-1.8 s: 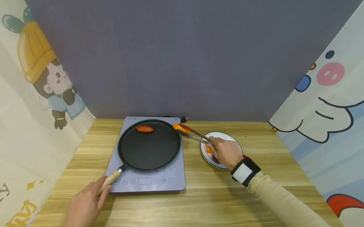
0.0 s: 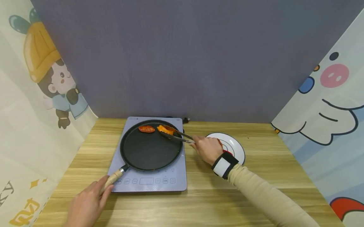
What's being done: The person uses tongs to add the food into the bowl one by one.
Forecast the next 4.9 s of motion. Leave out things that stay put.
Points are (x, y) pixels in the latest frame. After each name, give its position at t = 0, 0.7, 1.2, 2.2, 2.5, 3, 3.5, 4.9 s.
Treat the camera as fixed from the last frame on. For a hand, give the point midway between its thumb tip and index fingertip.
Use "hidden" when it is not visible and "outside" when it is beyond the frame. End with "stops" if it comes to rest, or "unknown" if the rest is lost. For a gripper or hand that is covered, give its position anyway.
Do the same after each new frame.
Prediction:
metal tongs: (180, 136) (180, 137) (180, 136) (190, 138) (197, 134) (204, 135) (217, 139) (234, 150)
right hand: (195, 144) (194, 145) (194, 145) (201, 145) (210, 145) (218, 147) (229, 149) (246, 159)

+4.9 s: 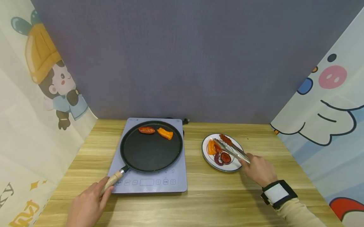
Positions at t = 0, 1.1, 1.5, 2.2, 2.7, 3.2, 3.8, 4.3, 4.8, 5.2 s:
red chicken wing: (218, 147) (218, 147) (218, 147) (218, 147) (218, 147) (222, 142) (221, 142) (221, 140) (221, 140) (220, 137)

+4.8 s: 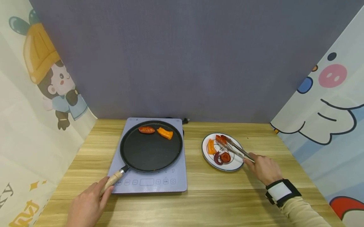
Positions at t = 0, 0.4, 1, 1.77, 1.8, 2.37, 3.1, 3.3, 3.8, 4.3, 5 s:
metal tongs: (237, 149) (236, 146) (228, 142) (217, 142) (217, 142) (206, 140) (188, 140) (183, 140) (174, 143) (164, 144) (159, 143)
red chicken wing: (221, 140) (220, 136) (212, 132) (199, 133) (199, 133) (189, 131) (171, 132) (165, 132) (156, 136) (147, 139) (142, 139)
right hand: (249, 159) (248, 155) (240, 152) (228, 151) (228, 151) (219, 150) (202, 147) (197, 148) (187, 151) (176, 151) (170, 151)

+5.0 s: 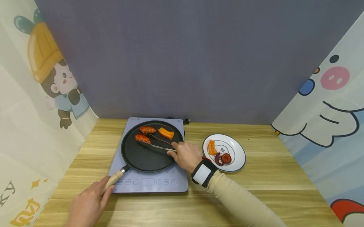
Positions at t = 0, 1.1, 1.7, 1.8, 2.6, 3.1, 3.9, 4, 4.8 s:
metal tongs: (160, 143) (160, 143) (162, 142) (164, 143) (176, 147) (185, 147) (198, 148) (200, 148) (219, 152)
right hand: (171, 151) (172, 150) (174, 150) (176, 151) (188, 156) (196, 157) (209, 157) (211, 157) (231, 163)

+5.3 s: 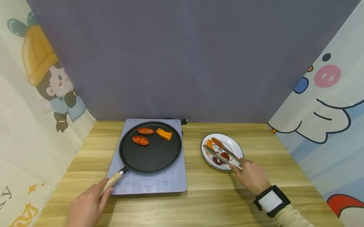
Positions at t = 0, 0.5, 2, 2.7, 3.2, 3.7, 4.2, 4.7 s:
metal tongs: (224, 154) (226, 154) (232, 152) (232, 152) stops
orange ridged food slice: (210, 146) (210, 146) (210, 146) (219, 142) (219, 141) (219, 141) (219, 140) (218, 138)
right hand: (238, 168) (240, 169) (245, 163) (244, 161) stops

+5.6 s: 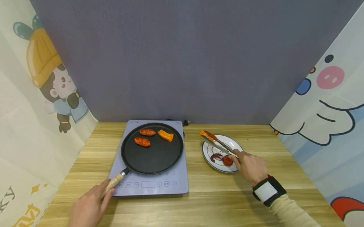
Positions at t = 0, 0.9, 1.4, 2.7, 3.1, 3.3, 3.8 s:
metal tongs: (222, 146) (205, 144) (195, 144) (181, 147) (179, 147) stops
orange ridged food slice: (206, 135) (189, 135) (179, 135) (165, 141) (163, 143) stops
right hand: (235, 159) (220, 157) (210, 155) (196, 157) stops

